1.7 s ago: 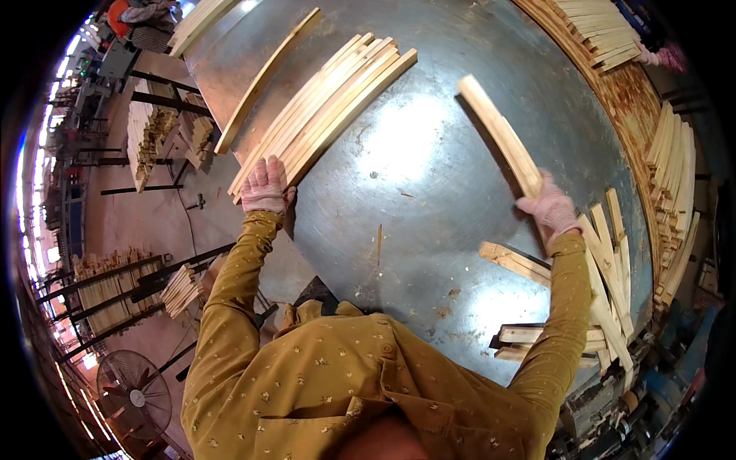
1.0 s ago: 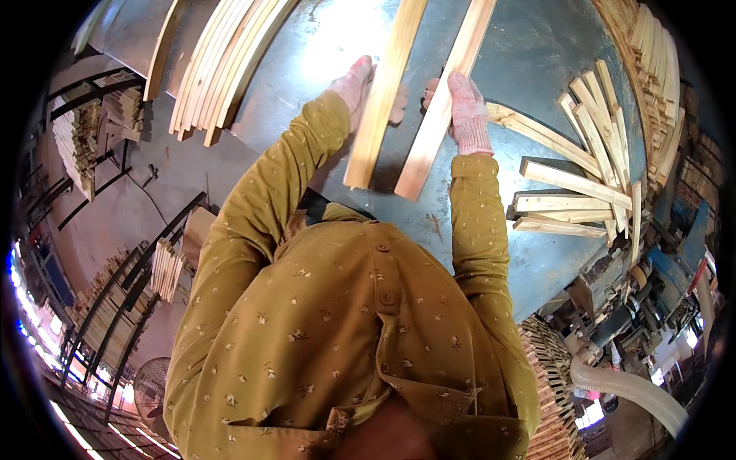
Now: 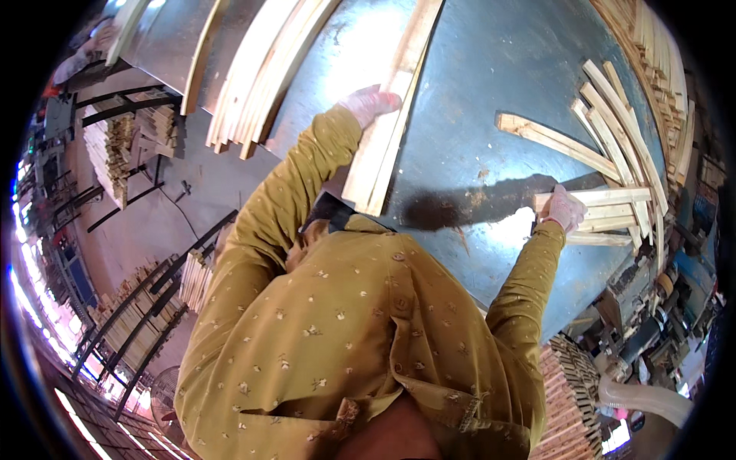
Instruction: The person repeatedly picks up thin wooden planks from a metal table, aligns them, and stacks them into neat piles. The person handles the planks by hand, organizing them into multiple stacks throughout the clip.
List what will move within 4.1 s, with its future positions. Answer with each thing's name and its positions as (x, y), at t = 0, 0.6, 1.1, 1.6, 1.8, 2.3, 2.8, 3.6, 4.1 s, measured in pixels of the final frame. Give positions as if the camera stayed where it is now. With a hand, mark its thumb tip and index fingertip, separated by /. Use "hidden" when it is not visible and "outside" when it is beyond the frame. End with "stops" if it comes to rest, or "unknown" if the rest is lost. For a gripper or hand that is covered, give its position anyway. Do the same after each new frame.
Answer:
curved pale plank: (385, 115) outside (235, 20) stops
pale wooden plank: (592, 198) (486, 169) (566, 250) (556, 88) (511, 75) (487, 73) (345, 6) hidden hidden
curved tan plank: (633, 132) (633, 132) (633, 132) (633, 132) (535, 86) (412, 75) (313, 10) hidden hidden
knotted wooden plank: hidden hidden hidden (601, 241) (601, 241) (601, 241) (601, 241) (414, 59) (343, 37)
pinkish wooden plank: hidden hidden hidden (633, 260) (633, 260) (624, 266) (596, 244) (480, 63) (359, 22)
left hand: (396, 103)/(389, 100) (219, 55)/(209, 44) (289, 41)/(280, 22) (487, 129)/(487, 127) (454, 110)/(454, 111) (418, 110)/(408, 105) (306, 85)/(280, 57) (373, 141)/(366, 134) (303, 140)/(290, 120)
right hand: (558, 187)/(575, 207) (468, 177)/(478, 175) (498, 250)/(503, 251) (496, 158)/(509, 150) (543, 155)/(567, 154) (568, 240)/(577, 260) (561, 222)/(566, 244) (426, 123)/(422, 124) (364, 113)/(354, 109)

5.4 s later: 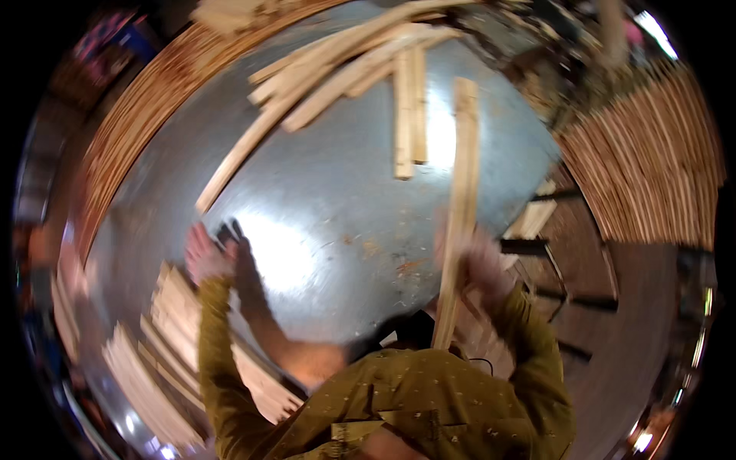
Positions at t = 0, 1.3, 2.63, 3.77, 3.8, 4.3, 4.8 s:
thin curved yellowish plank: (189, 399) (189, 399) (189, 399) (182, 395) (182, 393) (160, 392) (158, 382)
curved yellowish plank: (253, 138) (319, 238) (241, 296) hidden hidden hidden hidden
small bunch of planks: hidden hidden hidden (237, 201) (238, 199) (267, 190) (208, 182)
left hand: (227, 251)/(195, 231) (328, 337)/(310, 319) (269, 309)/(273, 299) (228, 420)/(223, 434) (230, 419)/(226, 431) (214, 429)/(208, 431) (206, 422)/(199, 424)
right hand: (449, 237)/(442, 221) (570, 228)/(574, 220) (223, 190)/(202, 165) (245, 217)/(223, 195) (245, 216)/(221, 193) (284, 188)/(260, 176) (182, 186)/(194, 165)

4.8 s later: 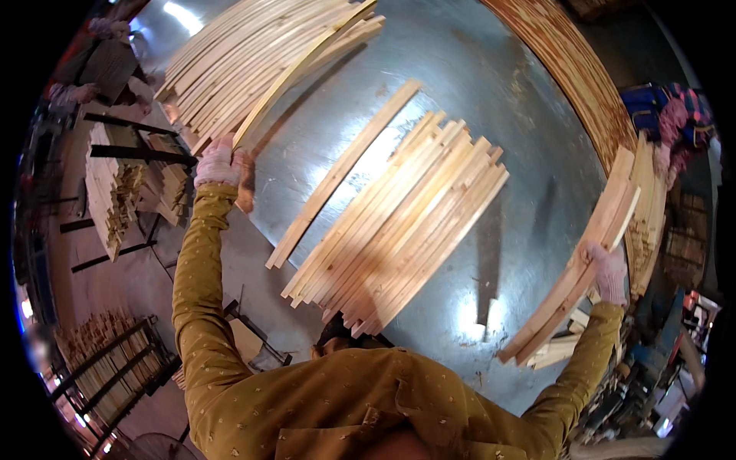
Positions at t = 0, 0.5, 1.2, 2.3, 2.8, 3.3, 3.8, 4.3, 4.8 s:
stack of wooden planks: (397, 221) (397, 221) (397, 221) (397, 221) (397, 221) (397, 221) (423, 228) (437, 237) (617, 152)
thin curved yellowish plank: (297, 69) (300, 114) (300, 114) (300, 114) (300, 114) (300, 114) (300, 114) (300, 114) hidden
small bunch of planks: (581, 264) (510, 278) (504, 288) (476, 268) (482, 280) (464, 272) (458, 262) (478, 271) hidden
left hand: (242, 152)/(233, 136) (338, 234)/(338, 215) (482, 329)/(486, 319) (420, 300)/(414, 273) (464, 313)/(439, 284) (433, 315)/(419, 290) (388, 185)/(363, 159) (418, 200)/(399, 159) outside/(521, 12)
right hand: (588, 243)/(590, 243) (499, 288)/(525, 289) (511, 290)/(508, 275) (450, 299)/(452, 277) (464, 310)/(455, 301) (461, 284)/(465, 272) (467, 241)/(481, 238) (486, 248)/(499, 239) (618, 232)/(613, 206)

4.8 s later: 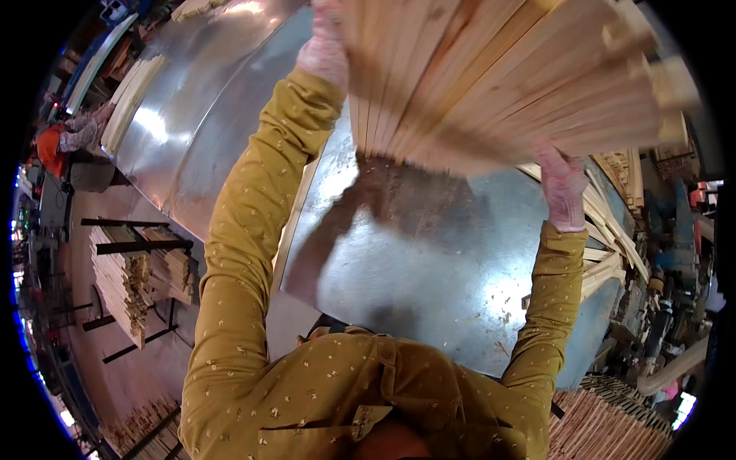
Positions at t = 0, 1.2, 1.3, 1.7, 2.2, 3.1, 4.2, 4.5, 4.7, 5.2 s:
stack of wooden planks: (483, 80) (411, 194) (411, 194) (402, 195) (297, 168) (158, 129) (140, 123) stops
thin curved yellowish plank: hidden (262, 150) (272, 152) (330, 179) (267, 149) (115, 150) (203, 87) (196, 88) (188, 92) (186, 96)
curved pale plank: (296, 219) (296, 219) (296, 219) (299, 184) (245, 151) (100, 155) (193, 80) (189, 77) (184, 79) (182, 84)
bunch of curved planks: hidden hidden hidden hidden hidden (261, 71) (261, 71) (308, 29) (286, 45) (345, 91)
left hand: (329, 22)/(367, 24) (254, 211)/(243, 209) (269, 212)/(260, 214) (304, 243)/(292, 233) (249, 213)/(240, 205) (118, 195)/(118, 191) (179, 121)/(185, 125) stops
right hand: (548, 150)/(536, 131) (451, 218)/(472, 200) (450, 220)/(472, 200) (442, 222)/(464, 202) (339, 204)/(366, 186) (161, 140)/(182, 124) (255, 9)/(270, 2) (288, 49)/(301, 32) (264, 53)/(268, 38) (330, 35)/(343, 24)

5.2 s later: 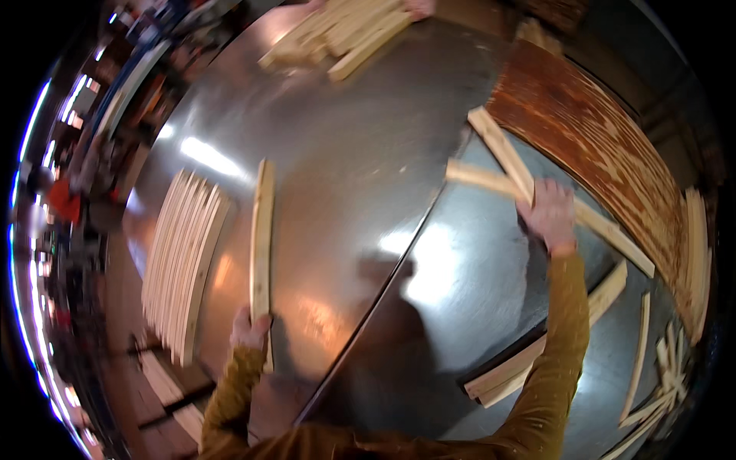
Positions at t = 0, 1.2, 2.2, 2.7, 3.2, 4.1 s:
thin curved yellowish plank: (262, 247) (170, 392) hidden hidden hidden hidden
curved pale plank: (256, 251) (164, 400) hidden hidden hidden hidden
bunch of curved planks: (546, 345) hidden outside outside (443, 414) (402, 386)
pale wooden plank: hidden hidden (556, 383) (468, 380) (434, 410) (391, 379)
left hand: (268, 316)/(264, 307) (192, 405)/(191, 405) (538, 410)/(530, 378) (477, 389)/(475, 379) (449, 424)/(452, 415) (395, 429)/(367, 393)
right hand: (522, 204)/(538, 183) (409, 421)/(431, 416) outside outside (447, 441)/(459, 417) (468, 413)/(492, 407)

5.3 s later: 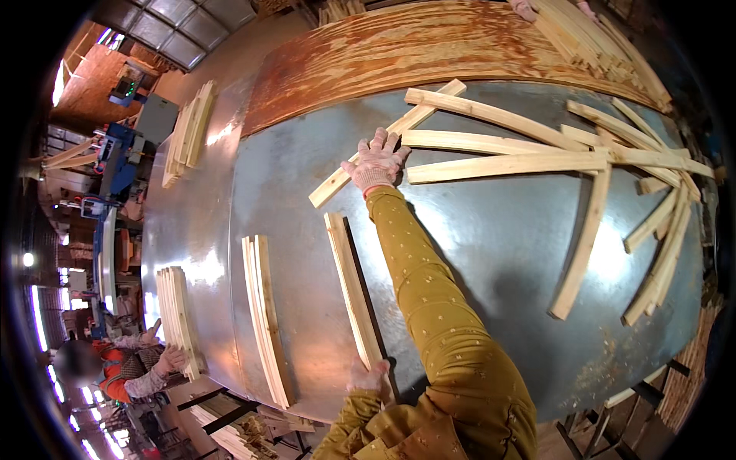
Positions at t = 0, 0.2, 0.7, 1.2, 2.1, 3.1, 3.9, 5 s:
bunch of curved planks: (265, 320) (265, 320) (265, 320) (265, 320) (265, 320) (265, 320) (280, 341) (274, 358)
knotted wooden plank: (354, 297) (321, 303) (286, 299) hidden hidden hidden hidden hidden
long pale plank: (385, 140) (393, 172) (315, 333) (278, 314) hidden hidden hidden hidden
curved tan plank: (497, 115) (497, 115) (497, 115) (497, 115) (483, 183) (390, 346) hidden hidden
bunch of pale planks: (500, 159) (500, 159) (500, 159) (500, 159) (517, 248) (502, 261) (333, 321) (342, 308)
left hand: (382, 360)/(370, 348) (362, 370)/(351, 359) (302, 361)/(269, 354) (309, 376)/(275, 366) (423, 242)/(406, 219) (381, 355)/(403, 352) (274, 352)/(274, 347) (330, 394)/(333, 360)
right hand: (349, 161)/(369, 139) (366, 196)/(374, 176) (376, 315)/(380, 284) (299, 350)/(302, 325) (565, 271)/(563, 236) (486, 330)/(484, 299) (327, 363)/(341, 333) (303, 284)/(317, 274)

